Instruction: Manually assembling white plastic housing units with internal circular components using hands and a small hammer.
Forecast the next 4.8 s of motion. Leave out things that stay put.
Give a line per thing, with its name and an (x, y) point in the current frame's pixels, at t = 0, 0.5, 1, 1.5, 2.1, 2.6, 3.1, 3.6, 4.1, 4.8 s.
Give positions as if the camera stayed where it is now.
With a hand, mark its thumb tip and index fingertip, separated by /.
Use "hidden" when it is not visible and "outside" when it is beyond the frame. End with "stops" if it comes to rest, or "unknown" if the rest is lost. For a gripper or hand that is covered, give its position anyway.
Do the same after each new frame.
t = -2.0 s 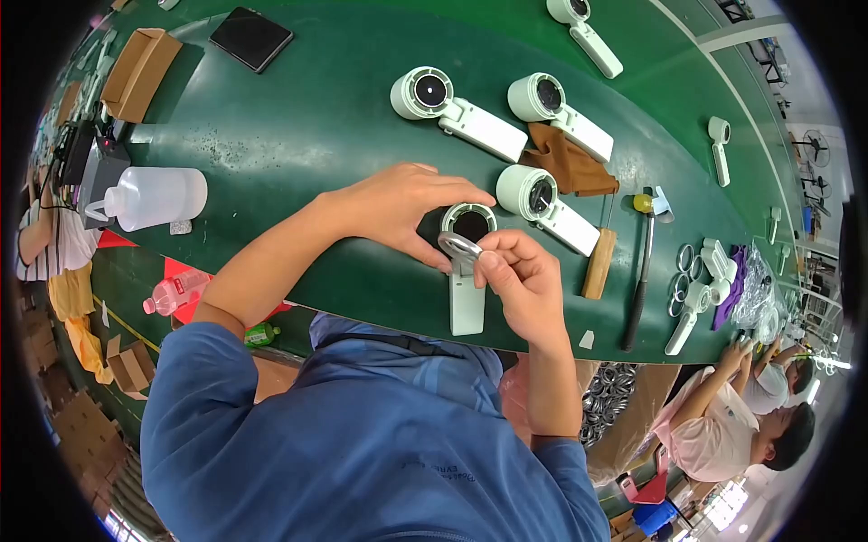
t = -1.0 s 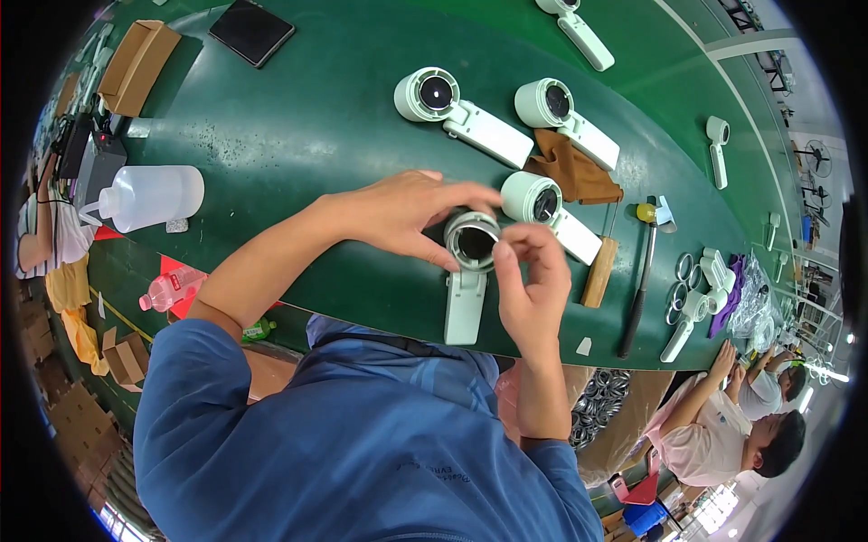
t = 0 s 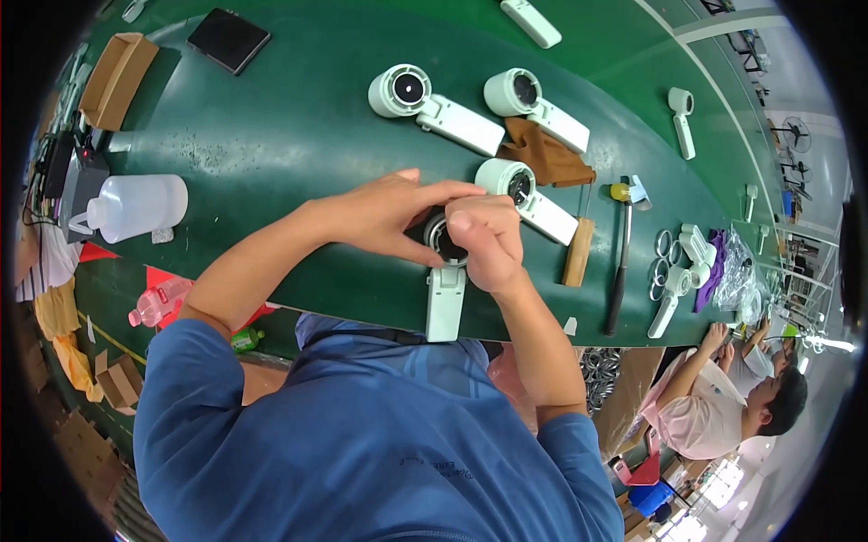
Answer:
white handheld fan: (446, 278) (444, 284) (451, 279) (407, 239) (433, 261) (426, 263) (414, 262) (449, 236) (509, 7) outside
white handheld fan: (526, 18) (526, 18) (526, 18) (526, 18) (526, 18) (526, 18) (526, 18) (526, 18) (526, 18) outside
silver ring: (449, 237) (444, 240) (460, 249) (445, 236) (427, 218) (426, 230) (413, 228) (458, 193) outside outside
left hand: (433, 264)/(484, 196) (427, 268)/(473, 213) (433, 275)/(474, 217) (442, 212)/(455, 180) (440, 247)/(449, 198) (429, 256)/(445, 215) (419, 255)/(428, 209) (458, 218)/(462, 165) outside outside
right hand: (457, 221)/(476, 245) (476, 264)/(489, 271) (507, 260)/(502, 270) (612, 253)/(634, 248) (609, 249)/(633, 243) (603, 251)/(629, 243) (597, 253)/(625, 244) (595, 250)/(622, 241) (594, 251)/(622, 244) (600, 268)/(625, 259)

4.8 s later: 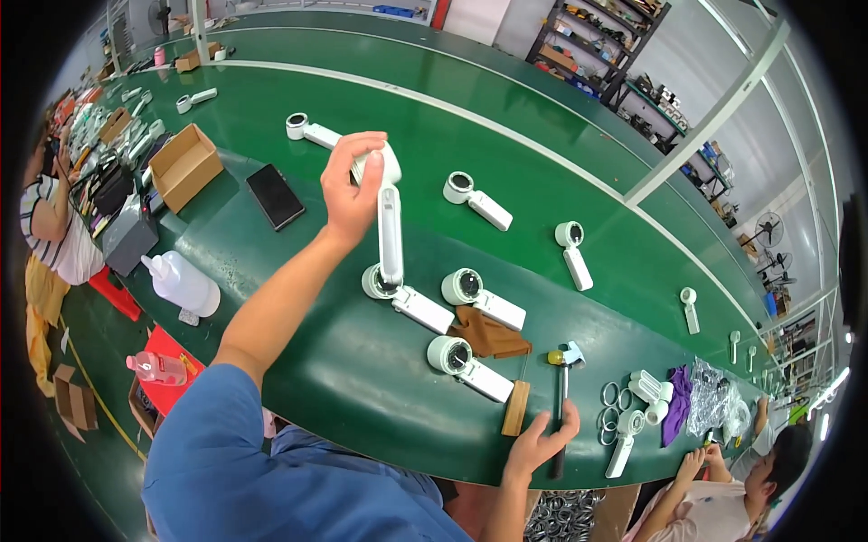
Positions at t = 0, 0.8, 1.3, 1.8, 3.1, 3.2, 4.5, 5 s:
white handheld fan: (387, 206) (386, 339) (372, 369) (403, 333) (452, 372) (444, 409) (351, 370) (391, 390)
wooden-handled awl: (515, 406) (515, 406) (515, 406) (515, 406) (476, 443) (459, 471) (538, 383) (520, 393)
left hand: (381, 151)/(379, 142) (382, 283)/(384, 278) (361, 318)/(368, 310) (414, 365)/(418, 333) (436, 393)/(448, 370) (431, 417)/(446, 398) (356, 376)/(358, 355) (381, 363)/(365, 318)
right hand: (540, 414)/(563, 404) (374, 401)/(397, 411) (363, 423)/(378, 435) (461, 403)/(488, 389) (488, 433)/(459, 435) (462, 451)/(430, 450) (519, 389)/(549, 375) (390, 423)/(403, 389)

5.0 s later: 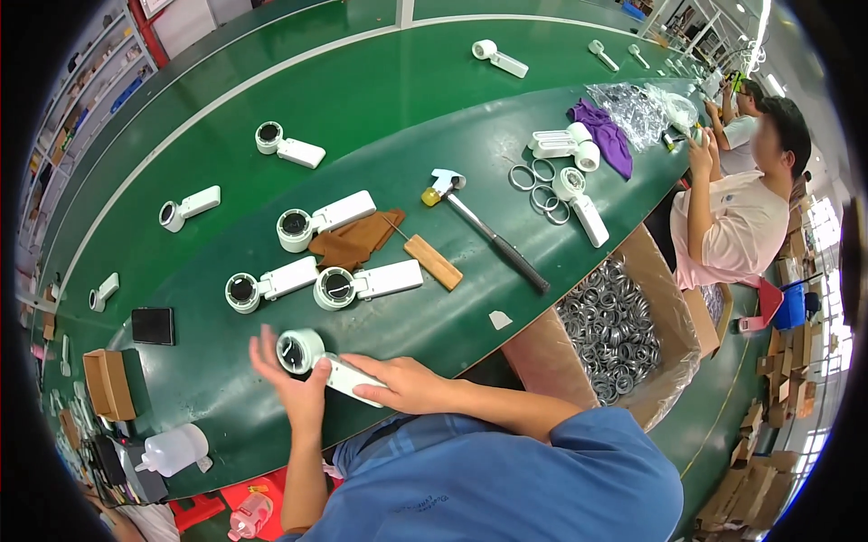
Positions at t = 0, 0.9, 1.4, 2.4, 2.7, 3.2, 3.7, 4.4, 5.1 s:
white handheld fan: (330, 367) (331, 374) (334, 378) (375, 378) (357, 371) (356, 375) (358, 375) (348, 371) (357, 373)
silver ring: (544, 198) (469, 220) (319, 325) (364, 364) (350, 349) (334, 368) (332, 365) (307, 356) (328, 352)
left hand: (310, 354)/(270, 334) (292, 351)/(271, 327) (326, 367)/(296, 354) (358, 379)/(336, 337) (342, 374)/(313, 327) (343, 382)/(311, 324) (343, 381)/(309, 320) (340, 372)/(289, 305) (340, 375)/(301, 312)
right hand: (358, 390)/(344, 353) (487, 203)/(478, 224) (325, 305)/(337, 322) (376, 376)/(378, 376) (359, 346)/(367, 351) (335, 368)/(350, 373) (336, 364)/(343, 364) (280, 342)/(306, 344) (328, 366)/(324, 323)

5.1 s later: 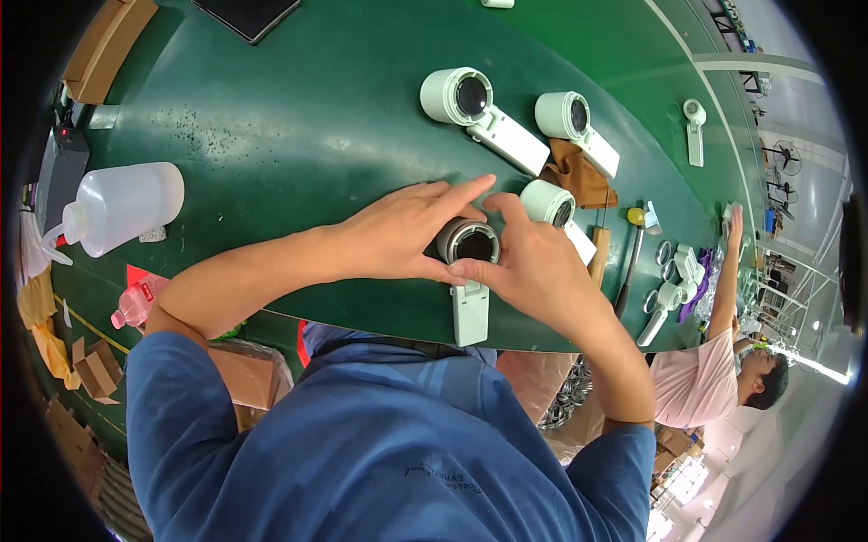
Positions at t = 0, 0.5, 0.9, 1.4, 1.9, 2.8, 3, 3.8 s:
white handheld fan: (469, 285) (471, 282) (466, 288) (435, 247) (392, 257) (433, 126) outside outside
white handheld fan: (498, 3) (498, 3) (498, 3) (498, 3) (498, 3) (498, 3) (498, 3) outside
silver ring: (473, 245) (473, 234) hidden hidden hidden (538, 80) (562, 53) outside
left hand: (460, 276)/(494, 185) (473, 238)/(486, 195) (519, 270)/(548, 219) (465, 223)/(464, 201) (424, 197)/(418, 191) (418, 81)/(461, 19) outside unknown
right hand: (463, 260)/(495, 214) (449, 270)/(484, 221) (455, 253)/(456, 214) (433, 276)/(453, 232) (392, 284)/(408, 233) (437, 259)/(446, 204) (422, 268)/(424, 223) (412, 267)/(408, 240)

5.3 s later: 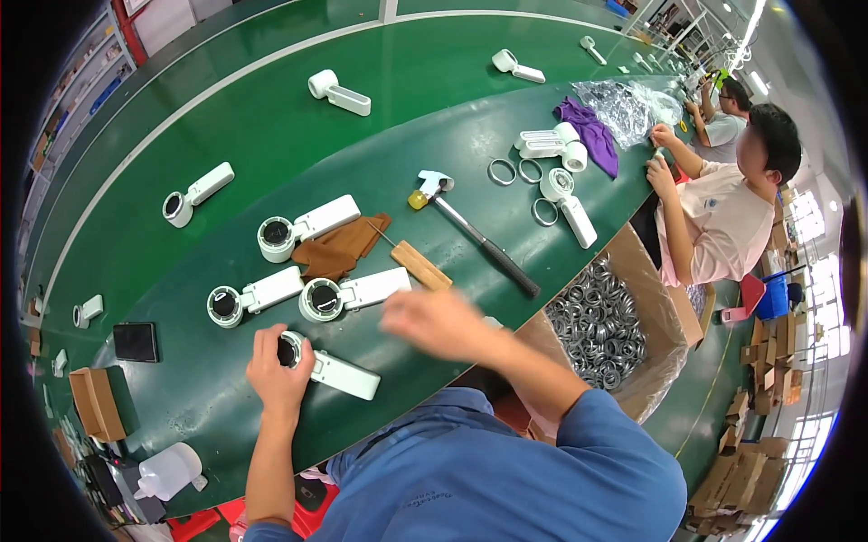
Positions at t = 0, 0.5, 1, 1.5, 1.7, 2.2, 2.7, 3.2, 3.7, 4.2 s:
white handheld fan: (323, 367) (326, 363) (326, 363) (331, 360) (330, 361) (330, 362) (360, 366) (352, 360) stops
silver ring: (545, 211) (509, 223) (493, 207) (325, 303) (305, 320) (284, 327) (326, 362) (312, 354) (312, 351) (308, 344)
left hand: (305, 349)/(284, 331) (273, 347)/(261, 331) (267, 340)/(257, 327) (302, 347)/(278, 341) (306, 353)/(279, 347) (300, 358)/(289, 356) (339, 369)/(311, 313) (331, 375)/(285, 298) (332, 376)/(282, 296) (331, 371)/(266, 295)
right hand: (388, 321)/(391, 310) (505, 219)/(514, 208) (487, 222)/(488, 225) (342, 296)/(350, 304) (316, 322)/(330, 326) (283, 318)/(291, 324) (333, 358)/(341, 370) (316, 354)/(328, 355) (314, 346)/(329, 351) (292, 327)/(313, 345)

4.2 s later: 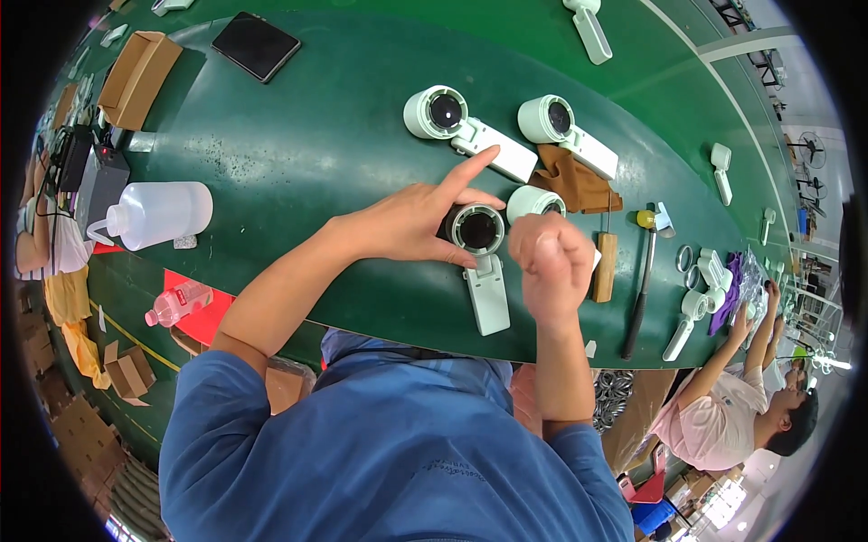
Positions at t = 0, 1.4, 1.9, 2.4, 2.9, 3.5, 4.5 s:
white handheld fan: (483, 270) (490, 271) (483, 283) (492, 293) (490, 297) stops
silver ring: (477, 229) (481, 234) (472, 247) (483, 262) stops
small hammer with yellow tip: (647, 271) (647, 271) (647, 271) (653, 267) (585, 335) (579, 322) (538, 334)
left hand: (469, 270)/(495, 150) (491, 253)/(491, 190) (483, 271)/(490, 235) (483, 290)/(507, 249) (480, 293)/(504, 251) stops
right hand: (534, 226)/(520, 254) (499, 182)/(508, 216) (610, 243)/(620, 234) (647, 259)/(659, 253) (569, 350)/(565, 344) (556, 327)/(552, 307) (535, 347)/(534, 324)

